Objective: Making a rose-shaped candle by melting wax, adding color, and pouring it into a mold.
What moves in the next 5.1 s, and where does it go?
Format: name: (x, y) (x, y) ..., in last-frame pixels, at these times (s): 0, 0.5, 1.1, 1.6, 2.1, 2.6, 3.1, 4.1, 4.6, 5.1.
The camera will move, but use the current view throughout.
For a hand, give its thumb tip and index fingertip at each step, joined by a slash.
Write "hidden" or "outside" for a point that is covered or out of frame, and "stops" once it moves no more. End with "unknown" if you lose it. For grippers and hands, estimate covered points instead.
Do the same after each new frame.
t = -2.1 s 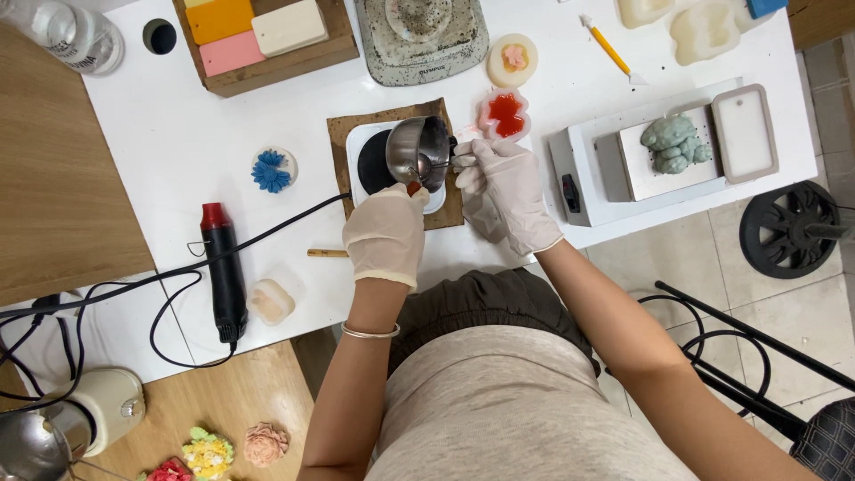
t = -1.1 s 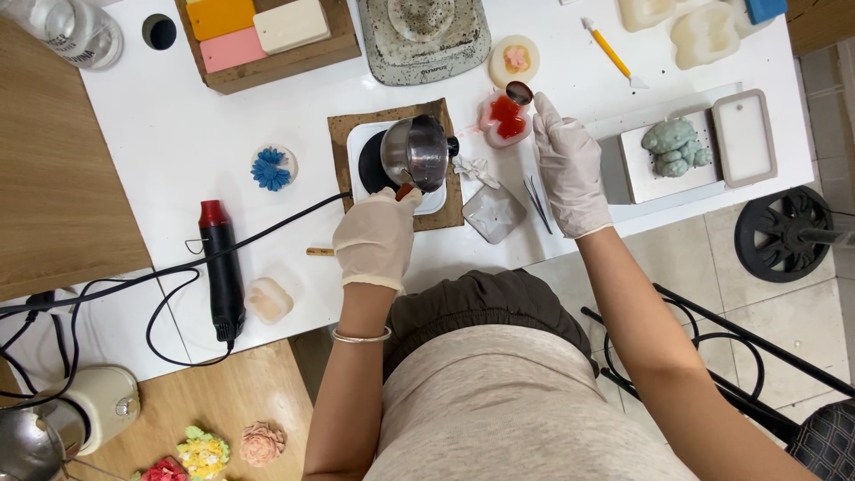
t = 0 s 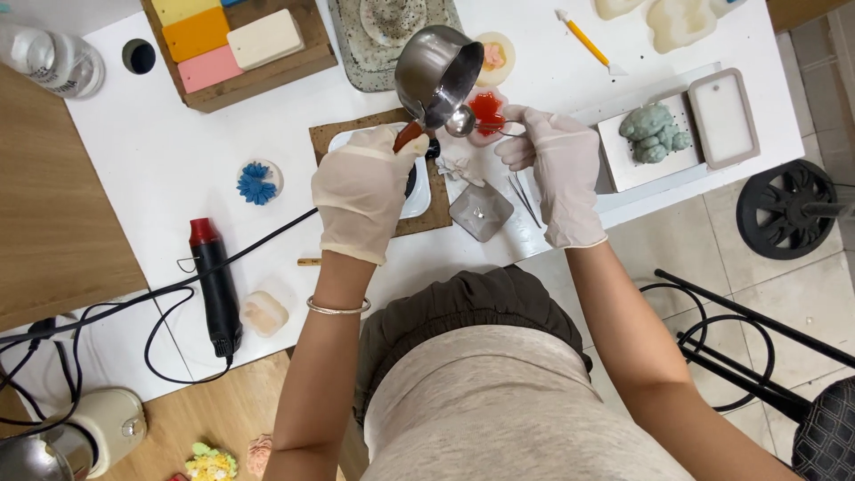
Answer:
small steel pot with wooden handle: (438, 76) (474, 40) (478, 32) (477, 30) (479, 31) (399, 48) (359, 156) (374, 165) stops
metal spoon with wire handle: (462, 122) (473, 87) (483, 73) (481, 72) (483, 72) (491, 89) (493, 93) (472, 101) (386, 177) (372, 170)
left hand: (425, 140)/(405, 134) (445, 120)/(413, 123) (444, 115)/(424, 106) (445, 108)/(429, 89) (440, 110)/(432, 88) (401, 123)/(405, 138) (359, 215)/(374, 227) (363, 223)/(376, 230) (341, 236)/(337, 219) (298, 257)/(301, 245)
right hand: (529, 110)/(506, 115) (559, 69)/(533, 75) (576, 51)/(548, 56) (575, 50)/(547, 54) (578, 50)/(549, 53) (564, 76)/(544, 79) (517, 135)/(519, 109) (525, 132)/(513, 126) (424, 176)/(422, 172) (569, 10)/(571, 14)

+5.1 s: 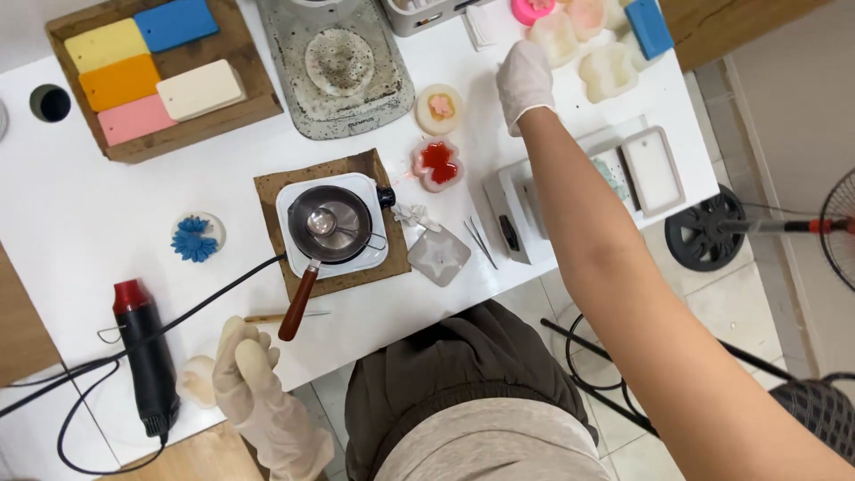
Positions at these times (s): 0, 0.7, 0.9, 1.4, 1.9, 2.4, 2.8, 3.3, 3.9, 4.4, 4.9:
yellow-handled craft knife: (527, 98) (528, 92) (507, 126) (446, 220) (445, 209) (440, 203) (445, 207) (441, 207) (439, 202) (439, 203) (436, 195)
left hand: (250, 351)/(251, 327) (410, 301)/(410, 301) (415, 279)/(417, 271) (422, 272)/(424, 270) (420, 277)/(420, 289) (420, 276)/(423, 287) (420, 280)/(422, 287) stops
right hand: (507, 60)/(510, 63) (533, 49)/(530, 52) (552, 20)/(547, 26) (466, 234)/(457, 247) (455, 229)/(460, 228) (449, 225)/(454, 223) (455, 230)/(462, 222) (447, 229)/(454, 221) (444, 226)/(452, 218) (443, 229)/(450, 220) (440, 223)/(448, 212)

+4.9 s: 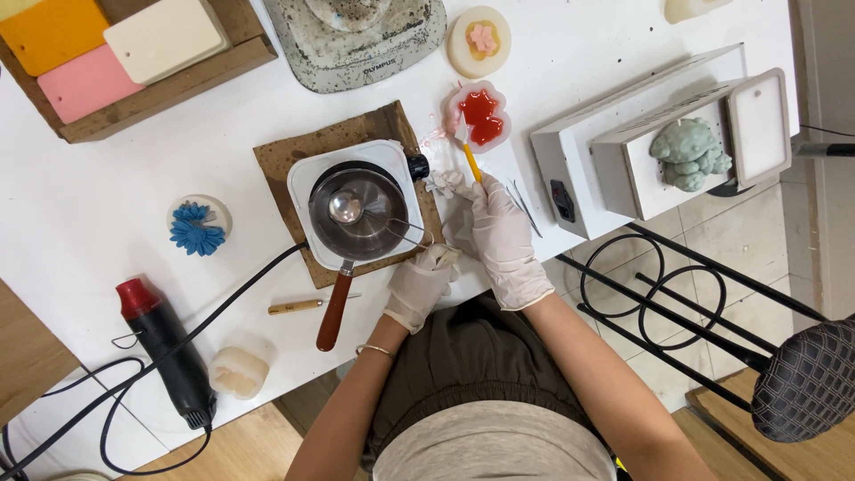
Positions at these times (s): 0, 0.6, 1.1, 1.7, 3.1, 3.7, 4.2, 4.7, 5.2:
yellow-handled craft knife: (470, 159) (471, 164) (470, 159) (463, 151) (459, 165) stops
left hand: (454, 260)/(455, 263) (453, 264)/(460, 264) (453, 266)/(458, 263) (456, 273)/(462, 266) (456, 270)/(456, 269) (455, 273)/(455, 259) (451, 275)/(453, 266) (450, 272)/(451, 263) (454, 279)/(453, 270)
right hand: (476, 193)/(483, 178) (477, 196)/(483, 181) (477, 190)/(483, 175) (469, 181)/(476, 167) (466, 203)/(473, 180) (452, 207)/(463, 167) (464, 213)/(471, 167) (458, 216)/(463, 170) (459, 224)/(469, 169)

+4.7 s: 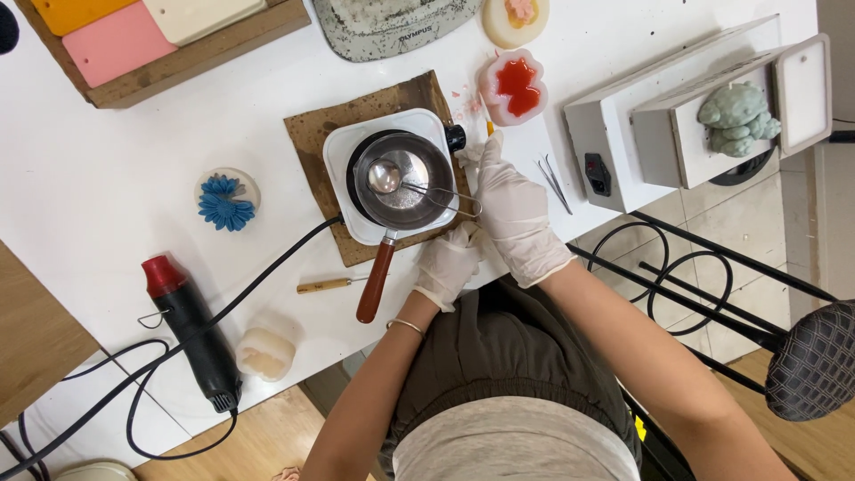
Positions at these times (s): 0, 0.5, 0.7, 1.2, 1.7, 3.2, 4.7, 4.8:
yellow-handled craft knife: (489, 126) (493, 128) (494, 126) (506, 117) (497, 119) (495, 127) (473, 117) (473, 116)
left hand: (482, 242)/(481, 234) (486, 249)/(484, 241) (485, 243)/(480, 238) (486, 244)/(482, 239) (485, 245)/(487, 234) (485, 247)/(488, 235) (482, 252)/(482, 247) (486, 242)/(490, 218)
right hand: (494, 182)/(503, 132) (492, 193)/(506, 132) (491, 187)/(505, 133) (509, 168)/(522, 122) (493, 177)/(506, 126) (497, 167)/(499, 135) (483, 131)/(470, 124) (483, 140)/(477, 126)

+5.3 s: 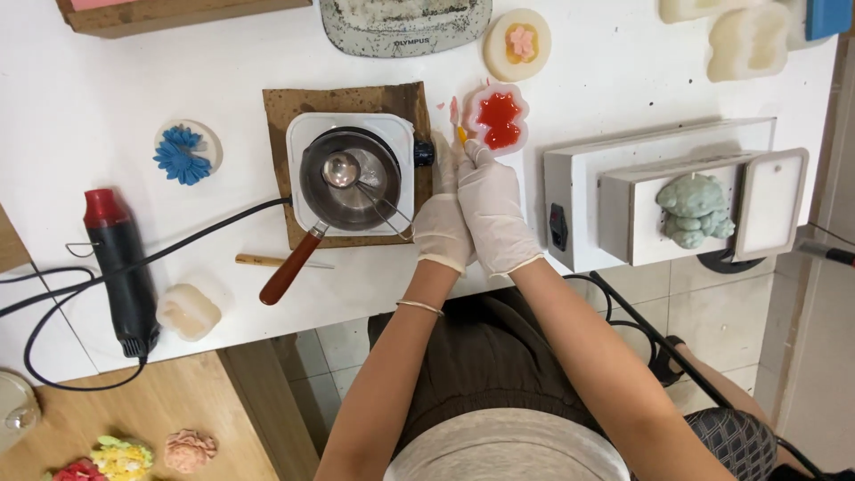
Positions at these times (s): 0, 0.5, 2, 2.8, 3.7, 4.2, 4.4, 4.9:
yellow-handled craft knife: (461, 134) (453, 138) (395, 231) (443, 238) (522, 172) (518, 171) (528, 178) (503, 202)
pink wax scrap: (454, 110) (439, 110) (346, 199) (398, 194) (512, 122) hidden hidden hidden
left hand: (471, 209)/(440, 155) (458, 151)/(429, 110) (342, 225)/(357, 225) (400, 220)/(416, 220) (515, 140)/(513, 155) (497, 114)/(491, 137) (486, 120)/(485, 145) (472, 203)/(476, 191)
right hand: (465, 156)/(471, 144) (465, 163)/(460, 148) (426, 253)/(430, 269) (467, 273)/(468, 253) (534, 199)/(529, 190) (532, 192)/(526, 190) (543, 200)/(533, 196) (519, 223)/(521, 204)

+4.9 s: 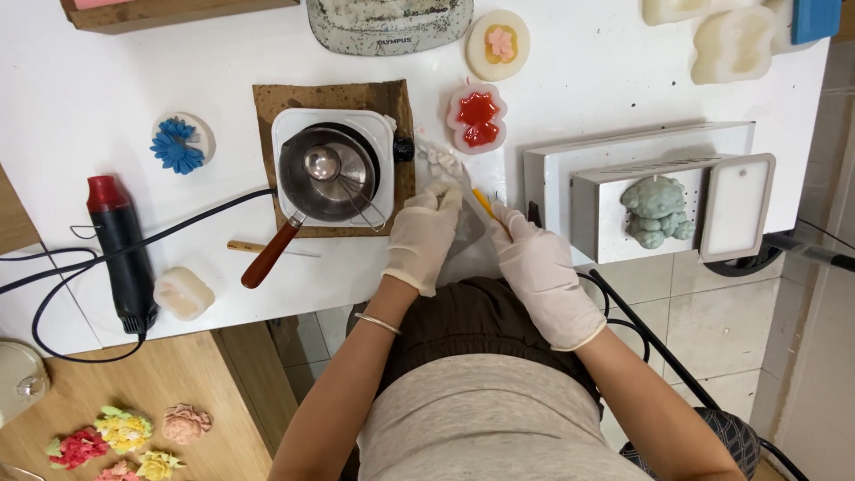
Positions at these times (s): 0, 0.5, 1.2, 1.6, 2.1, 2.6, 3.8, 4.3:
yellow-handled craft knife: (482, 202) (462, 177) (440, 155) (440, 166) (432, 148) (450, 137) (505, 172) (504, 165)
crumpled white tissue: (440, 160) (447, 173) (477, 169) stops
left hand: (453, 202)/(458, 191) (460, 213)/(453, 157) (436, 222)/(435, 213) (442, 226)/(426, 186) (433, 216)/(423, 199) (439, 231)/(416, 205) (477, 156)/(480, 93) (464, 145)/(455, 165)
right hand: (497, 223)/(500, 205) (471, 205)/(479, 187) (450, 182)/(453, 167) (451, 193)/(454, 184) (445, 181)/(445, 166) (466, 174)/(464, 148) (513, 203)/(513, 193) (514, 195)/(515, 180)

